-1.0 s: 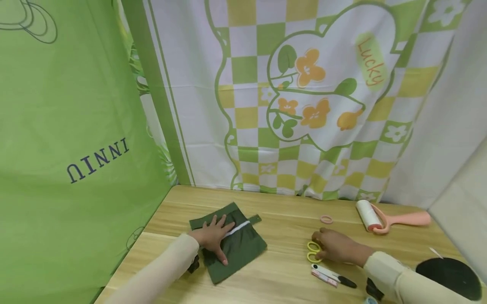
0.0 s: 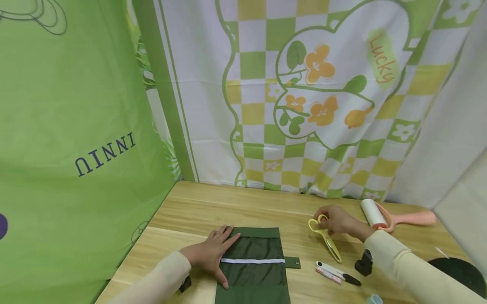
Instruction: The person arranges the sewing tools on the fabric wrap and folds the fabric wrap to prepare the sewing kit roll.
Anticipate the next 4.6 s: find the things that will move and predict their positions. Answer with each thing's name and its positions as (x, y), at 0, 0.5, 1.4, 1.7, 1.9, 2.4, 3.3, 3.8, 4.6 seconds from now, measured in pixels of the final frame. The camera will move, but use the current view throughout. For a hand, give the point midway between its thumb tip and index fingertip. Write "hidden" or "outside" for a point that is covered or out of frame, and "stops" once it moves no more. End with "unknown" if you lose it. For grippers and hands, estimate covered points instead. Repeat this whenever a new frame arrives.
yellow scissors: (325, 235) (256, 212) (238, 244) (237, 254) (237, 256) stops
light blue thread spool: (375, 300) (375, 300) (375, 300) (375, 300) (375, 300) (375, 300) (375, 300) (372, 294) (254, 244)
right hand: (317, 223) (258, 198) (243, 231) (243, 239) (244, 244) (248, 240) (373, 289) (370, 295) (253, 241)

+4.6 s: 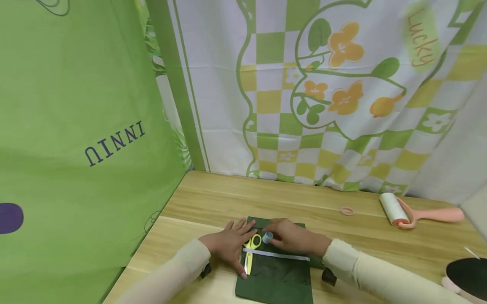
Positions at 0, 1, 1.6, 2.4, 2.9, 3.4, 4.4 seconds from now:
light blue thread spool: (268, 237) (263, 249) stops
right hand: (267, 234) (263, 246) (266, 242) (264, 245) (264, 247) (321, 208) unknown

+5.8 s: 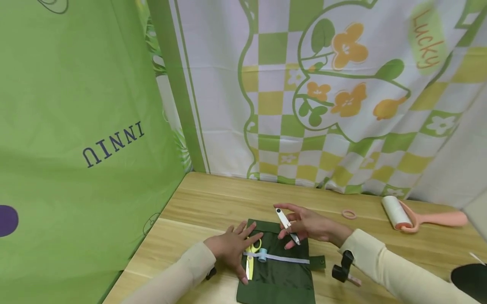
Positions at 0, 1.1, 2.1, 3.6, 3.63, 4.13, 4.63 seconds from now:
white and black thread snips: (287, 225) (274, 242) (273, 264) stops
small pink and white needle case: (353, 279) hidden hidden (289, 240) (287, 241) (287, 244) (286, 256)
right hand: (283, 216) (275, 228) unknown

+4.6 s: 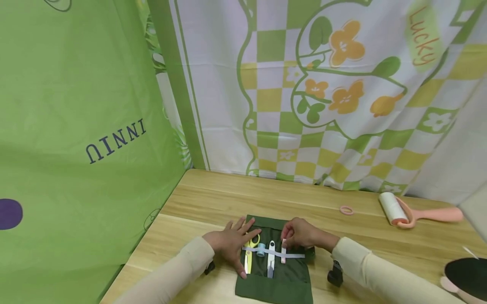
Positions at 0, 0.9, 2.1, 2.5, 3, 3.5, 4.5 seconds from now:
dark green fabric wrap: hidden (274, 258) (295, 248) (296, 247) (299, 258) (298, 256) (296, 244)
yellow scissors: (249, 252) (249, 252) (290, 268) (290, 268) (287, 256) (287, 249) hidden
light blue thread spool: (261, 249) (261, 249) (291, 254) (292, 257) hidden hidden hidden
white and black thread snips: (271, 259) (271, 259) (298, 245) (298, 250) (301, 260) (295, 249) hidden
small pink and white needle case: (284, 251) (282, 256) (295, 235) (295, 238) (299, 250) (303, 251) hidden
right hand: (286, 243) outside (332, 285) (335, 281) (340, 269) (334, 276) (332, 241)

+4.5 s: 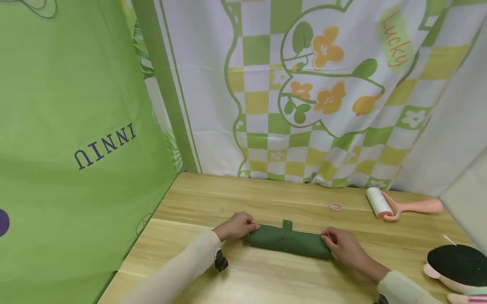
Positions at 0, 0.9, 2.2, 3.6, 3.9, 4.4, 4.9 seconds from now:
left hand: (258, 229) (265, 227) (287, 236) stops
right hand: (322, 237) (322, 242) (291, 229) (290, 236) stops

